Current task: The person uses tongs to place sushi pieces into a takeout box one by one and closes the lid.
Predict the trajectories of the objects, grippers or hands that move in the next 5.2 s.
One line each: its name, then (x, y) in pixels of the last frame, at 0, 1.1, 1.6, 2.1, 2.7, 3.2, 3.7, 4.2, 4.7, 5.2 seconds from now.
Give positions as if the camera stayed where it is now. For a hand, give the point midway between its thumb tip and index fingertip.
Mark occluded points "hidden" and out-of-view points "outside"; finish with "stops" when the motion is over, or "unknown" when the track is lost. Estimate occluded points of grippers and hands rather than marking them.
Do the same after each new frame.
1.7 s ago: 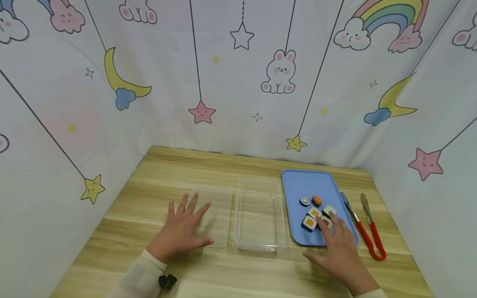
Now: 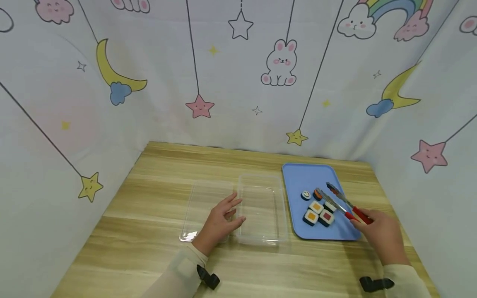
red-handled metal tongs: (349, 211) (307, 192) (272, 194) (285, 190) (345, 207) (344, 208) (338, 208) (336, 205) (334, 204) (302, 192)
small orange-topped sushi: (317, 195) (274, 176) (246, 188) stops
small round black-and-white sushi: (306, 195) (306, 195) (306, 195) (306, 195) (306, 195) (306, 195) (306, 195) (306, 196) (305, 194) (270, 182)
right hand: (348, 216) (306, 197) (272, 198) (285, 192) (343, 210) (343, 211) (336, 211) (335, 210) (332, 207) (303, 195)

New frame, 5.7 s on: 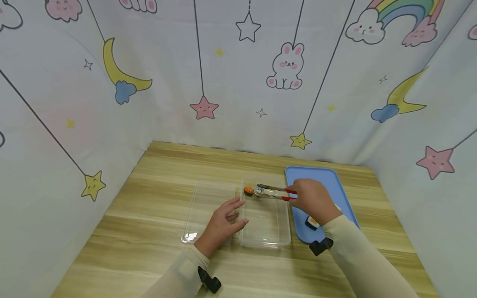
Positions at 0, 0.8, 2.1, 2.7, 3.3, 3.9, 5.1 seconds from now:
red-handled metal tongs: (285, 194) (314, 197) (365, 234) (312, 211) (284, 203) (278, 201) (364, 245)
square sushi with pale center: hidden hidden (335, 207) (276, 191) (253, 200) (250, 200) (255, 203)
right hand: (283, 198) (313, 201) (364, 238) (312, 214) (283, 206) (277, 203) (363, 248)

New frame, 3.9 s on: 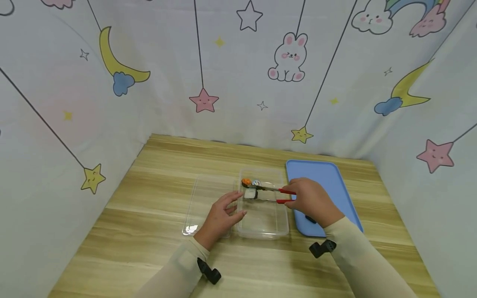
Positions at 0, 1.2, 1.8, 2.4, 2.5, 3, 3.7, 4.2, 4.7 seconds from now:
red-handled metal tongs: (279, 196) (364, 240) (369, 234) (320, 210) (308, 210) (283, 207) (303, 197) (352, 216) (356, 224)
square sushi with red center: (330, 217) (330, 217) (337, 208) (284, 194) (271, 198) (251, 206) (252, 210) stops
right hand: (278, 198) (363, 243) (369, 239) (320, 212) (308, 212) (283, 210) (304, 200) (348, 218) (354, 227)

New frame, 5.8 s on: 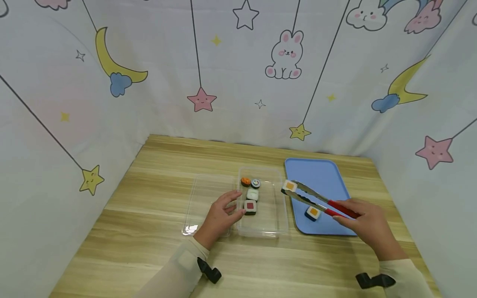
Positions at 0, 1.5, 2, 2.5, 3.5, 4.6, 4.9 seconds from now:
red-handled metal tongs: (327, 206) (289, 211) (329, 203) (347, 231) (349, 228) (296, 194) (290, 196)
square sushi with orange center: (289, 187) (254, 221) stops
square sushi with orange center: (312, 214) (312, 214) (312, 214) (312, 214) (312, 206) (265, 198) (263, 202)
right hand: (327, 209) (289, 211) (330, 206) (346, 233) (347, 231) (296, 198) (291, 198)

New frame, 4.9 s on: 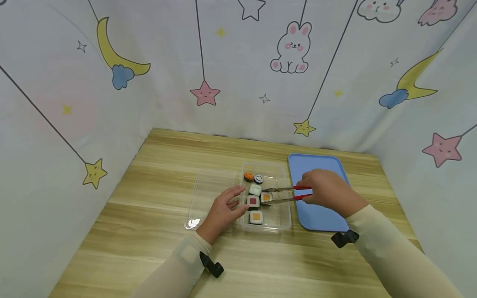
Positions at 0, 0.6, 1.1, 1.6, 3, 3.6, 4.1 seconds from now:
red-handled metal tongs: (294, 193) (352, 187) (373, 207) stops
clear plastic lid: (213, 200) (213, 200) (213, 200) (213, 200) (214, 199) (240, 171) (266, 185)
left hand: (242, 197) (242, 197) (244, 194) (225, 183) (197, 176) (210, 158) (240, 176)
right hand: (294, 195) (348, 191) (369, 210) (371, 202) (217, 201) (265, 172) (277, 190)

